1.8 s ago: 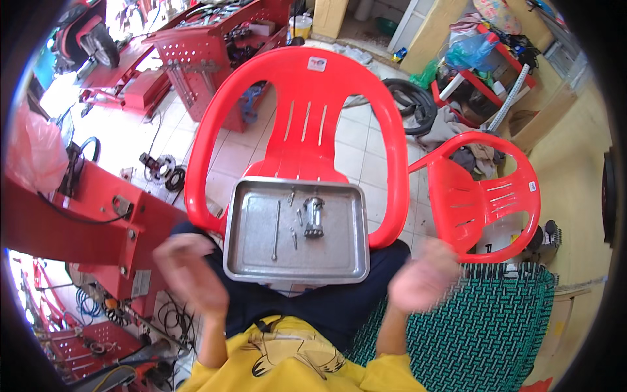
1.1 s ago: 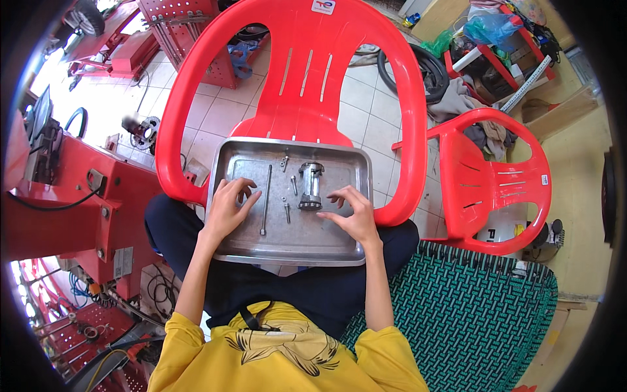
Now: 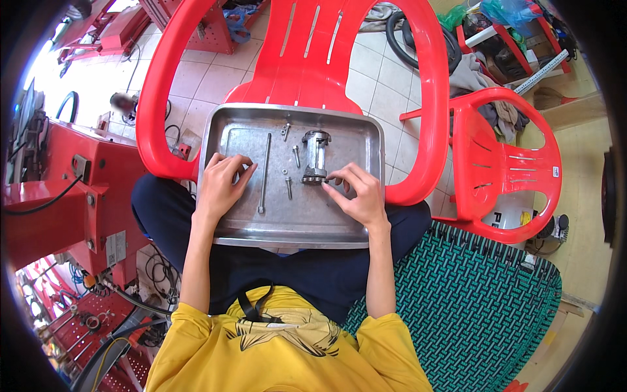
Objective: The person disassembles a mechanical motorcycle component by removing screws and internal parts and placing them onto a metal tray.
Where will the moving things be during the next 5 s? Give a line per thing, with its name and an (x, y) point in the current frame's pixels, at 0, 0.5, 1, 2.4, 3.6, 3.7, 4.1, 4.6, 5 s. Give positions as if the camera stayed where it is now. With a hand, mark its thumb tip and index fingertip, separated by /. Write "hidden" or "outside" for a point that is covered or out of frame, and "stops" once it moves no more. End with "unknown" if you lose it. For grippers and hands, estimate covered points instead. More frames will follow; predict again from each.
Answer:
cylindrical metal housing with toothed end: (315, 158) (315, 157) (315, 157) (321, 157) (326, 158) stops
right hand: (328, 186)/(334, 180) (329, 182)/(335, 178) (329, 184)/(332, 178) (334, 178)/(345, 180) (341, 178)/(344, 167) stops

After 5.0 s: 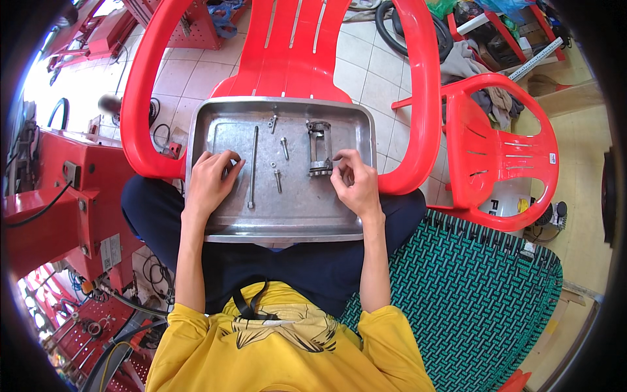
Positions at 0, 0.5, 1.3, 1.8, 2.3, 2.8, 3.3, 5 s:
cylindrical metal housing with toothed end: (319, 149) (309, 148) (303, 147) (305, 147) (305, 147) (305, 147) (305, 146) (311, 146)
left hand: (241, 164)/(236, 159) (240, 164)/(235, 160) (241, 164)/(234, 160) (240, 164)/(234, 160) (241, 164)/(235, 160) (241, 164)/(235, 160) (241, 164)/(235, 160) (300, 180)/(295, 169)
right hand: (335, 170)/(337, 158) (333, 166)/(337, 156) (324, 173)/(324, 167) (322, 175)/(323, 169) (321, 175)/(322, 170) (320, 174)/(322, 168) (322, 175)/(324, 171) (330, 177)/(331, 175)

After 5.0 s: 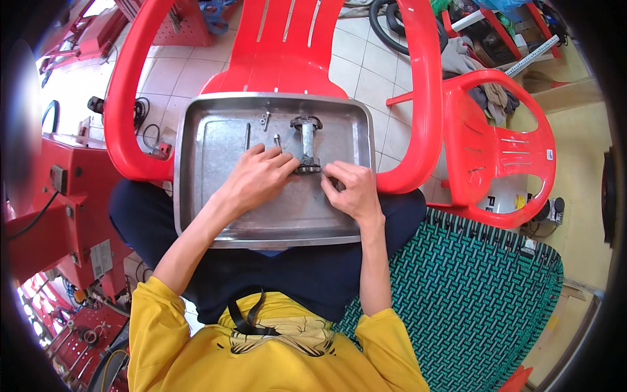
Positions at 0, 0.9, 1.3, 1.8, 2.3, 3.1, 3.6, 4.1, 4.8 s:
cylindrical metal housing with toothed end: (307, 144) (312, 143) (327, 130) (298, 155) (225, 107) (246, 124) (247, 124) (261, 132) (260, 132)
dark bolt with bright head: hidden hidden (305, 122) (305, 122) (306, 122) (297, 127) (298, 122) (287, 132) (302, 125)
left hand: (295, 179)/(289, 168) (293, 177)/(289, 174) (276, 145)/(266, 139) (296, 182)/(292, 134) (244, 113)/(241, 109) (258, 126)/(255, 120) (251, 120)/(263, 121) (269, 140)/(277, 125) (265, 127)/(280, 136)
right hand: (326, 176)/(328, 174) (308, 141)/(312, 146) (320, 138)/(325, 139) (296, 172)/(299, 160) (316, 130)/(325, 120) (307, 133)/(315, 130) (302, 134)/(304, 132) (288, 141)/(286, 137) (299, 127)/(304, 119)

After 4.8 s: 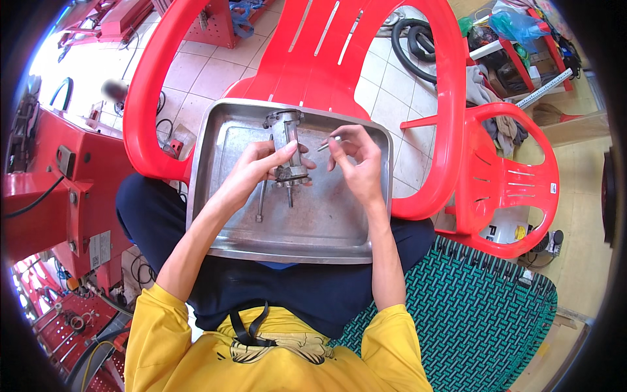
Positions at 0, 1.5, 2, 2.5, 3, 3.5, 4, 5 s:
cylindrical metal housing with toothed end: (286, 146) (264, 136) (279, 150) (286, 158) (296, 167) (302, 174) (302, 171) (296, 172)
silver bolt: hidden (301, 162) (333, 152) (326, 137) (334, 152) (335, 168) (331, 166) (329, 168)
left hand: (294, 143)/(305, 152) (277, 132)/(278, 131) (279, 140)/(286, 158) (297, 160)/(290, 145) (309, 190)/(290, 169) (294, 188)/(302, 152) (293, 181)/(302, 145) (288, 175)/(303, 143)
right hand: (325, 146)/(330, 138) (301, 165)/(308, 151) (330, 154)/(339, 149) (328, 146)/(335, 139) (337, 152)/(343, 151) (335, 155)/(340, 165) (326, 159)/(331, 152) (326, 166)/(335, 162)

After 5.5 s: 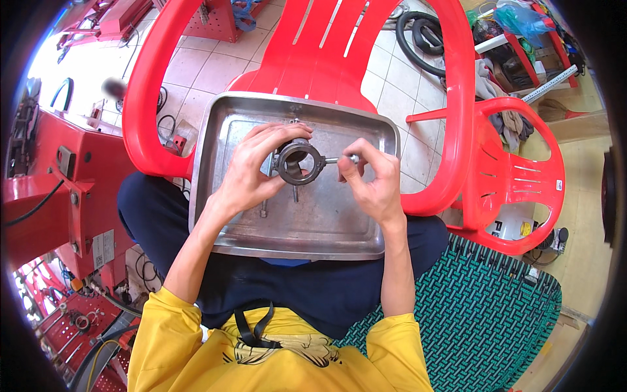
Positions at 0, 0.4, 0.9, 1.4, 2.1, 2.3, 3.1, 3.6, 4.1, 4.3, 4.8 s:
right hand: (329, 164)/(342, 155) (342, 157)/(344, 153) (346, 153)/(345, 158) (347, 152)/(346, 160) (349, 146)/(346, 155) (350, 146)/(346, 153) (346, 151)/(344, 159) (345, 151)/(345, 160) (341, 157)/(342, 159) (337, 160)/(339, 156) (333, 163)/(338, 158)

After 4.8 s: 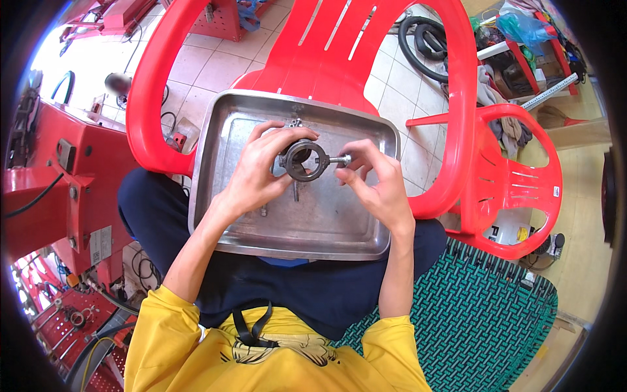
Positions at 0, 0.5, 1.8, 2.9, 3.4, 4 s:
right hand: (338, 164)/(342, 159) (339, 162)/(342, 156) (339, 167)/(342, 163) (331, 173)/(340, 169) stops

